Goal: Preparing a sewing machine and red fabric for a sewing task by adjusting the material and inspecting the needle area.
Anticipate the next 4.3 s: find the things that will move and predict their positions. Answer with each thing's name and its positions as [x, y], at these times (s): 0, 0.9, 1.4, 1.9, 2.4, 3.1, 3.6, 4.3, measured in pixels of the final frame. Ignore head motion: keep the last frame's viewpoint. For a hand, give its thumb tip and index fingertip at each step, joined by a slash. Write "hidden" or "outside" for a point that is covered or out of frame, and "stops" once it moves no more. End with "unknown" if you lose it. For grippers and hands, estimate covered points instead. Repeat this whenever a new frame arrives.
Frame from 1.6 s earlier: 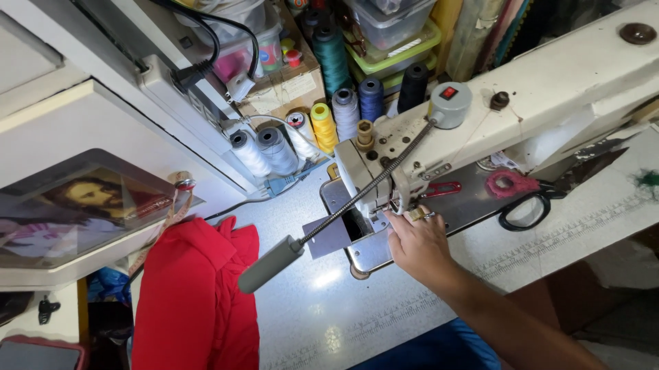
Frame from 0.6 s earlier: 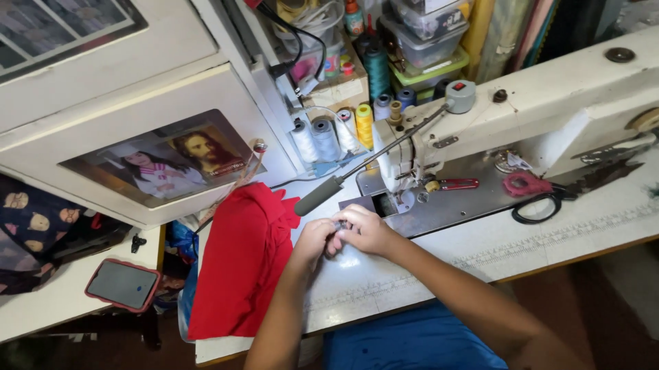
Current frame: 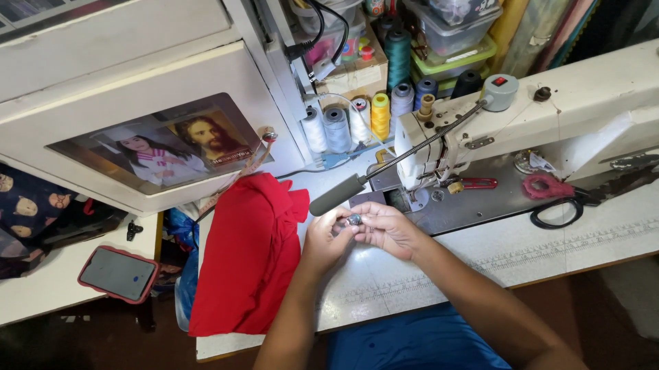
metal bobbin case: [353, 220] [300, 206] [312, 211] [323, 215] stops
bobbin with dark green thread: [356, 219] [376, 255] [383, 262] [392, 270] [358, 282] [367, 280] [390, 272] [414, 270]
left hand: [361, 226]/[355, 211] [300, 213]/[297, 199] [318, 219]/[323, 212] [383, 293]/[380, 277] [349, 294]/[344, 282] [360, 294]/[357, 283] [391, 282]/[387, 269] [415, 280]/[412, 268]
right hand: [360, 218]/[350, 211] [377, 258]/[367, 251] [470, 356]/[467, 365] [405, 268]/[396, 255] [368, 276]/[360, 265] [376, 285]/[375, 285] [406, 295]/[409, 299] [430, 296]/[436, 302]

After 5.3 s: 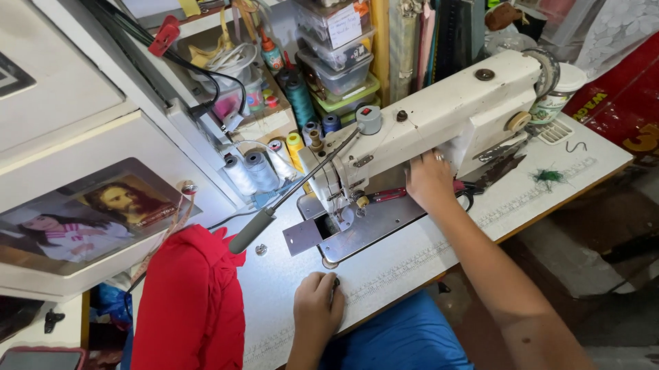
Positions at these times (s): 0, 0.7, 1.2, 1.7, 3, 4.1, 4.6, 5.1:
small clear plastic box of metal parts: hidden [389, 192] [342, 275] [298, 283] [300, 283] [291, 281] [277, 284] [277, 284]
clear plastic box of colored bobbins: hidden hidden hidden hidden hidden [335, 246] [303, 264] [301, 261]
left hand: [336, 288]/[336, 280] [343, 294]/[342, 279] [351, 291]/[330, 255] [313, 298]/[289, 271] [305, 300]/[287, 273] [291, 299]/[277, 271] [292, 293]/[284, 270] [281, 269]/[291, 238]
right hand: [405, 170]/[412, 155] [387, 206]/[393, 182] [353, 284]/[339, 259] [309, 295]/[294, 281] [383, 174]/[400, 169] [337, 264]/[329, 232] [295, 251]/[301, 241] [308, 269]/[308, 272]

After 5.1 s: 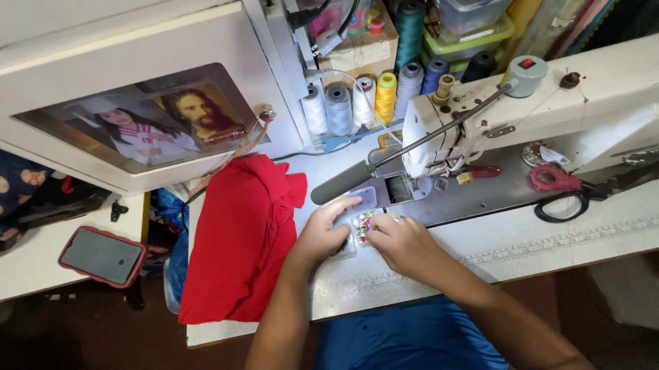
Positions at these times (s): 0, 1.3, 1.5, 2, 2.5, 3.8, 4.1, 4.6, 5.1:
small clear plastic box of metal parts: [345, 247] [345, 247] [345, 247] [345, 247] [345, 247] [432, 254] [493, 156] hidden hidden
clear plastic box of colored bobbins: [367, 227] [357, 227] [359, 229] [359, 219] [361, 227] [432, 249] [495, 152] hidden hidden
bobbin with red thread: hidden hidden hidden [345, 241] hidden [314, 209] [332, 213] [336, 211] [336, 206]
left hand: [342, 229]/[360, 199] [340, 224]/[355, 199] [341, 224]/[355, 201] [336, 212]/[339, 202] [329, 230]/[334, 203] [317, 216]/[322, 203] [333, 219]/[338, 213] [338, 215]/[342, 211] [340, 209]/[339, 197]
right hand: [374, 239]/[372, 241] [363, 236]/[368, 235] [363, 234]/[372, 235] [352, 241]/[346, 236] [375, 231]/[369, 226] [431, 272]/[406, 242] [484, 161]/[506, 169] [482, 158]/[499, 158] [486, 167]/[498, 157]

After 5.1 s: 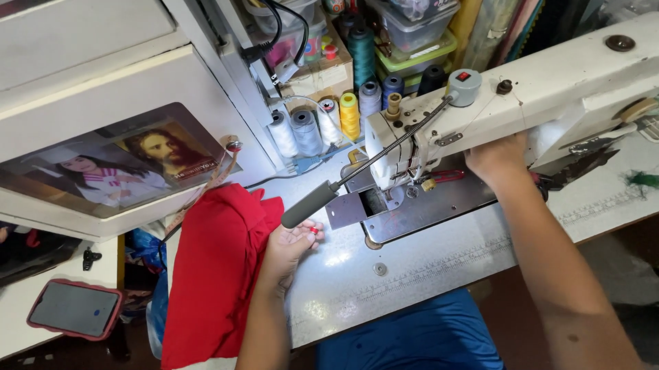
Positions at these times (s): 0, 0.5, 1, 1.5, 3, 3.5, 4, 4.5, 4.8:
metal bobbin case: hidden hidden hidden hidden [322, 228] [326, 229] [323, 227] [330, 231] [335, 235]
bobbin with red thread: [314, 230] [331, 231] [343, 238] [353, 217] [324, 228] hidden hidden hidden hidden
left hand: [318, 233]/[316, 221] [330, 239]/[320, 218] [302, 225]/[298, 219] [377, 283]/[366, 258] [318, 230]/[324, 219] [319, 229]/[322, 219] [317, 227]/[321, 217] [332, 236]/[333, 222] [337, 240]/[338, 225]
right hand: [452, 176]/[462, 165] [335, 246]/[331, 225] [339, 242]/[340, 240] [348, 221]/[342, 211] [335, 236]/[324, 233] [332, 232]/[329, 226] [334, 233]/[334, 233] [339, 221]/[342, 224] [342, 219]/[345, 221]

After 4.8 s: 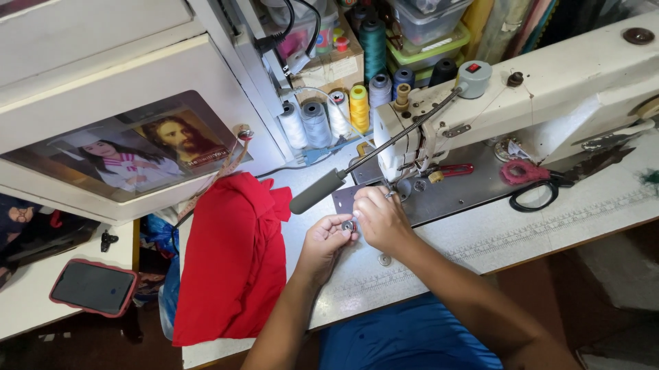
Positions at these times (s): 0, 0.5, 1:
left hand: [350, 231]/[351, 216] [355, 236]/[354, 221] [357, 243]/[353, 226]

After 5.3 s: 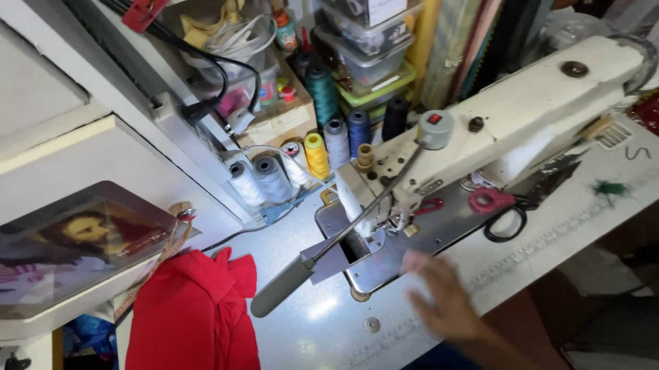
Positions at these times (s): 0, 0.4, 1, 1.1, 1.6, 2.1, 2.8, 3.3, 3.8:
clear plastic box of colored bobbins: hidden hidden [409, 272] [373, 300] [320, 303] [333, 307] [331, 314] [326, 317] [325, 318]
right hand: [411, 285]/[407, 274] [437, 169]/[447, 161] [404, 289]/[400, 265] [376, 316]/[367, 292] [328, 311]/[319, 295] [344, 279]/[356, 269] [322, 314]/[317, 314] [316, 311]/[313, 314] [321, 315]/[324, 316]

